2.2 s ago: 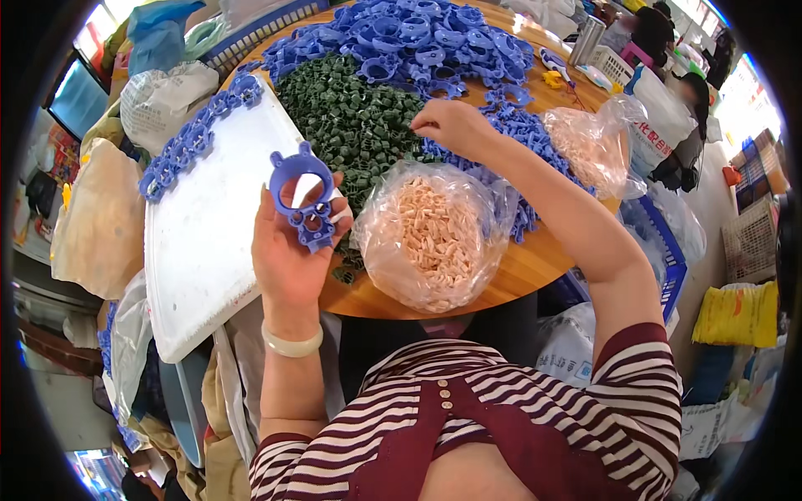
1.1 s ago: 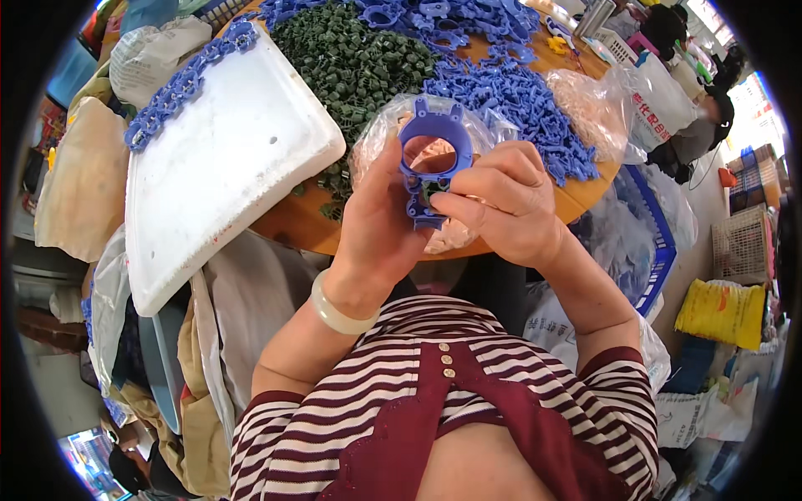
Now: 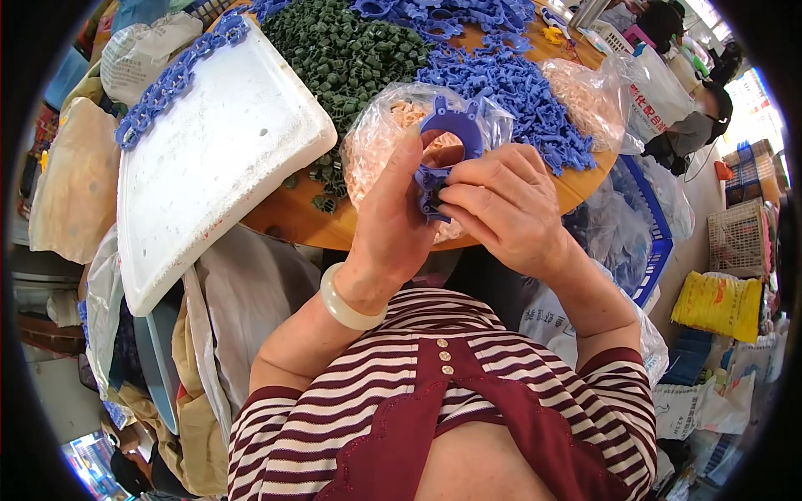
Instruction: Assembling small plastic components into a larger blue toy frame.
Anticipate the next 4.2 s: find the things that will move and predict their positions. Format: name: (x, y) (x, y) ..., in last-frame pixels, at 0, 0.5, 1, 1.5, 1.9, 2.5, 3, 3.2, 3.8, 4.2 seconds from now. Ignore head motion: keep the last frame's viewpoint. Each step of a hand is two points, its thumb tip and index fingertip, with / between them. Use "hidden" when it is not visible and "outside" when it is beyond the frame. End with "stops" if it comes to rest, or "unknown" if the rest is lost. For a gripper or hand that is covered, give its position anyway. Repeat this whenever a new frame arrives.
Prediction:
blue ring-shaped toy frame: (445, 158) (451, 154) (415, 130) (370, 146) (392, 151) (454, 177) (479, 182) stops
dark green plastic insert: (435, 197) (446, 192) (412, 163) (371, 175) (390, 178) (447, 203) (470, 207) stops
small peach plastic peg: hidden hidden hidden hidden hidden (511, 169) (526, 180) (522, 184) (481, 201) (484, 195)
left hand: (402, 136)/(451, 130) (405, 131)/(455, 125) (361, 100)/(415, 97) (326, 127)/(369, 121) (348, 125)/(394, 123) (417, 147)/(459, 151) (448, 150)/(485, 157) (450, 154)/(485, 162) stops
right hand: (453, 210)/(454, 196) (469, 198)/(466, 184) (499, 164)/(494, 143) (446, 182)/(444, 172) (450, 184)/(447, 175) (520, 159)/(506, 154) (537, 176)/(521, 163) (532, 181)/(521, 171) (491, 200)/(483, 188) (498, 194)/(492, 180)

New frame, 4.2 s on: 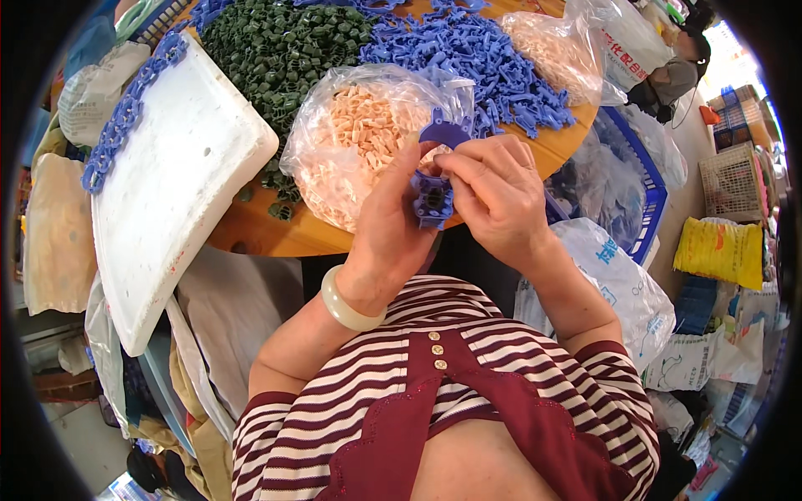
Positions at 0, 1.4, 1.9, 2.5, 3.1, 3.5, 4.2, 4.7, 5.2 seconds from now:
blue ring-shaped toy frame: (436, 165) (451, 165) (449, 167) (446, 169) (455, 179) (464, 173) (475, 174) (456, 164) (463, 155)
dark green plastic insert: (432, 198) (441, 203) (441, 206) (444, 207) (448, 208) (455, 208) (464, 204) (456, 194) (463, 184)
small peach plastic peg: (444, 175) hidden hidden hidden (435, 194) (442, 193) (455, 190) (443, 183) (449, 172)
left hand: (400, 143)/(441, 143) (419, 150)/(453, 148) (411, 148)/(453, 145) (413, 151)/(450, 143) (411, 149)/(470, 150) (447, 176)/(468, 159) (429, 145)/(475, 151) (411, 133)/(467, 143) (418, 126)/(469, 130)
right hand: (461, 171)/(450, 157) (448, 198)/(456, 181) (451, 200)/(453, 187) (449, 201)/(450, 189) (476, 162)/(478, 125) (485, 163)/(477, 128) (494, 155)/(481, 135) (593, 61)/(595, 55) (589, 47)/(587, 47)

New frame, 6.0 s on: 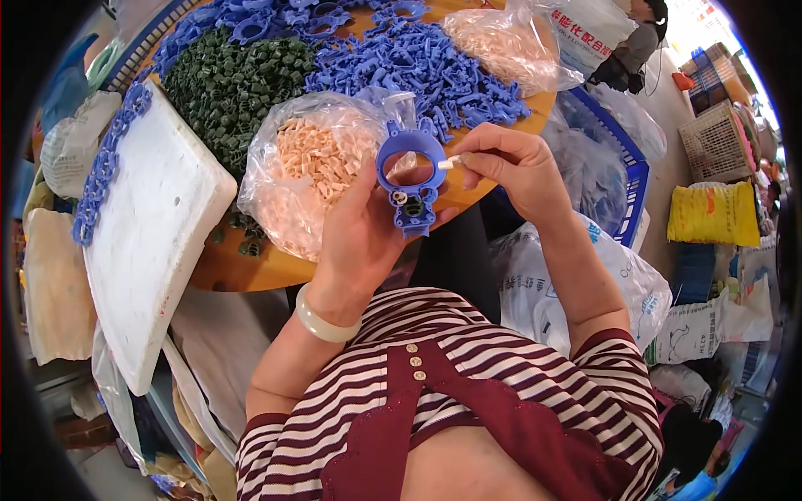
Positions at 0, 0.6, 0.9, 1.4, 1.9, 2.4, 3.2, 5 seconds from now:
blue ring-shaped toy frame: (411, 178) (417, 187) (417, 191) (417, 188) (418, 195) (414, 190) (408, 183) (401, 180)
dark green plastic insert: (412, 207) (418, 218) (418, 224) (415, 220) (419, 228) (415, 220) (413, 216) (405, 212)
small peach plastic peg: (399, 198) (406, 207) (407, 212) (406, 208) (412, 216) (405, 210) (403, 205) (391, 203)
small peach plastic peg: (447, 163) (433, 204) (432, 204) (430, 205) (432, 219) (428, 209) (425, 197) (416, 194)
left hand: (363, 159)/(413, 152) (369, 160)/(421, 160) (377, 166)/(429, 168) (369, 163)/(421, 159) (381, 169)/(427, 166) (373, 168)/(423, 163) (362, 170)/(406, 159) (346, 168)/(400, 148)
right hand: (468, 160)/(457, 156) (454, 199)/(440, 197) (450, 211)/(433, 207) (449, 205)/(440, 197) (457, 212)/(444, 209) (446, 202)/(434, 197) (429, 207)/(431, 187) (423, 193)/(452, 127)

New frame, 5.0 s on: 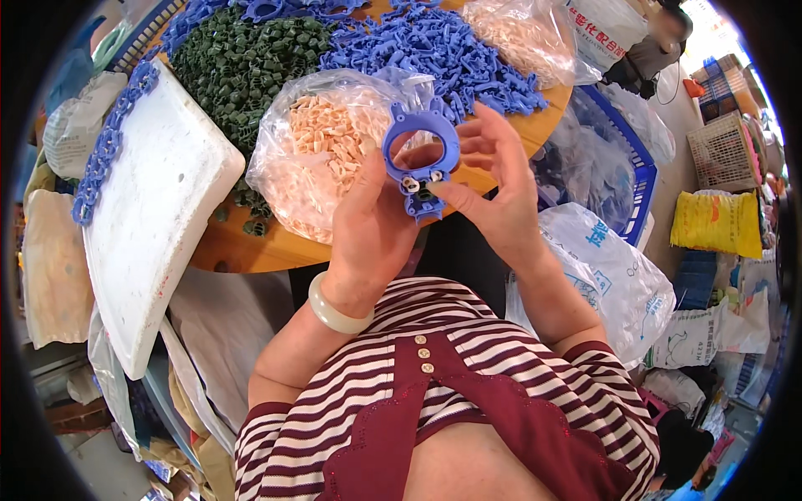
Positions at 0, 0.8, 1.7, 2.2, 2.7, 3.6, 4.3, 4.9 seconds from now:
blue ring-shaped toy frame: (421, 160) (428, 174) (446, 163) (444, 135) (411, 128) (435, 132) (437, 136) (440, 143)
dark green plastic insert: (424, 194) (417, 204) (411, 163) (408, 141) (382, 139) (407, 145) (412, 154) (419, 161)
small peach plastic peg: (436, 177) (435, 199) hidden hidden hidden hidden hidden hidden
small blue toy arm: hidden hidden hidden hidden (499, 121) (438, 173) (441, 177) (447, 180)
left hand: (365, 145)/(420, 129) (382, 149)/(431, 151) (435, 220)/(453, 179) (382, 129)/(406, 128) (354, 131)/(375, 124) (379, 137)/(403, 135) (385, 147)/(406, 137) (396, 156)/(411, 142)
right hand: (442, 176)/(475, 111) (460, 157)/(441, 133) (480, 141)/(463, 154) (513, 151)/(499, 148) (501, 128)/(504, 114) (451, 185)/(451, 171) (455, 187)/(456, 175) (458, 187)/(467, 174)

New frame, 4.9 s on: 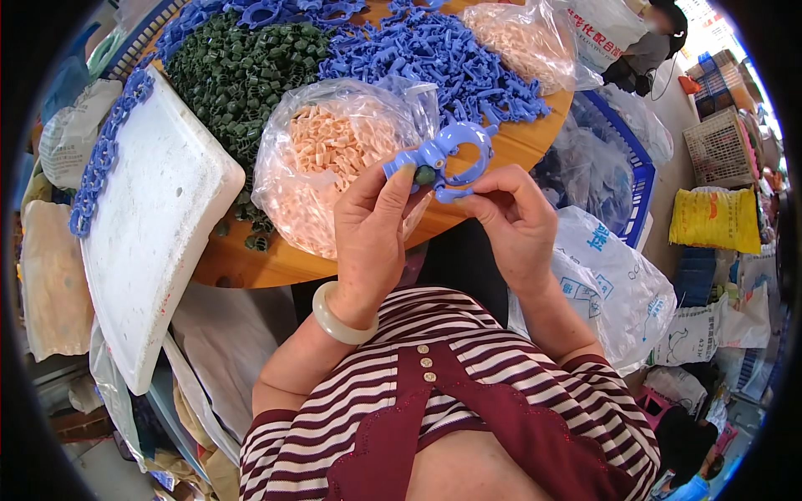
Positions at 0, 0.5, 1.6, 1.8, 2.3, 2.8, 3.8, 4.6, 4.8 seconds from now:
blue ring-shaped toy frame: (446, 157) (444, 161) (411, 142) (411, 144) (417, 152) (427, 158) (431, 166) stops
dark green plastic insert: (425, 175) (421, 173) (378, 154) (379, 159) (390, 163) (404, 169) (421, 178) stops
small blue toy arm: (452, 193) (455, 193) (414, 167) (416, 172) (427, 178) (438, 185) (452, 196) stops
small blue toy arm: hidden hidden hidden (462, 142) (486, 135) (477, 146) (456, 166) (460, 159) (459, 159)
left hand: (401, 170)/(416, 155) (394, 166)/(416, 155) (351, 150)/(369, 142) (351, 153)/(373, 145) (366, 155)/(387, 153) (380, 160)/(401, 156) (396, 169)/(417, 162) (407, 180)/(424, 165) (404, 176)/(419, 164)
right hand: (464, 200)/(472, 187) (454, 198)/(500, 135) (475, 143)/(476, 125) (468, 134)/(473, 123) (490, 148)/(481, 125) (498, 145)/(493, 118) (473, 169)/(475, 151) (466, 162)/(471, 143) (457, 172)/(451, 144)

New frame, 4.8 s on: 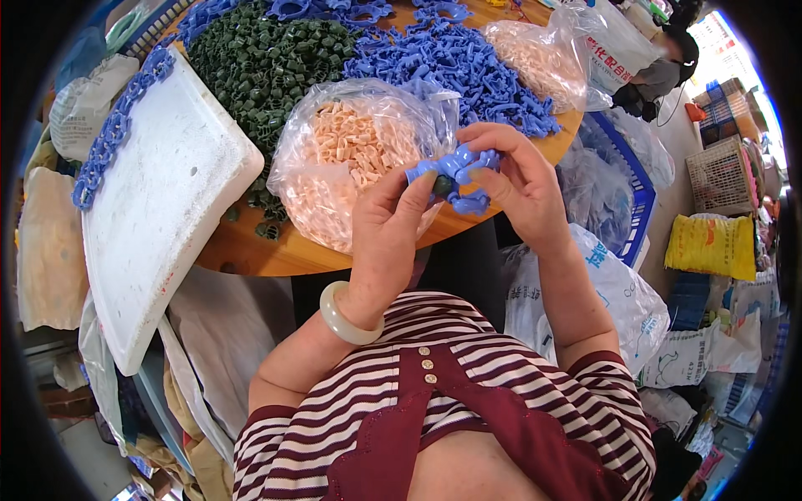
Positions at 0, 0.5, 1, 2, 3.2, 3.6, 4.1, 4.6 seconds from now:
blue ring-shaped toy frame: (455, 172) (458, 173) (405, 117) (136, 89) (135, 99) stops
dark green plastic insert: (441, 184) (453, 190) (371, 126) hidden hidden hidden hidden hidden
small blue toy arm: (470, 203) (470, 207) (414, 146) hidden hidden hidden hidden hidden
blue ring-shaped toy frame: hidden hidden hidden hidden (370, 14) (392, 77) (187, 138) (232, 275)
left hand: (425, 176)/(439, 168) (438, 186)/(444, 173) (350, 102)/(376, 113) (149, 100)/(143, 99) (198, 70)/(199, 54) (306, 1)/(335, 38) (121, 128)/(191, 92) (187, 276)/(223, 245)
right hand: (474, 177)/(471, 151) (471, 201)/(467, 146) (479, 119)/(475, 74) (492, 124)/(484, 119) (381, 27)/(380, 18) (451, 73)/(430, 73) (352, 85)/(322, 73) (296, 237)/(292, 234)

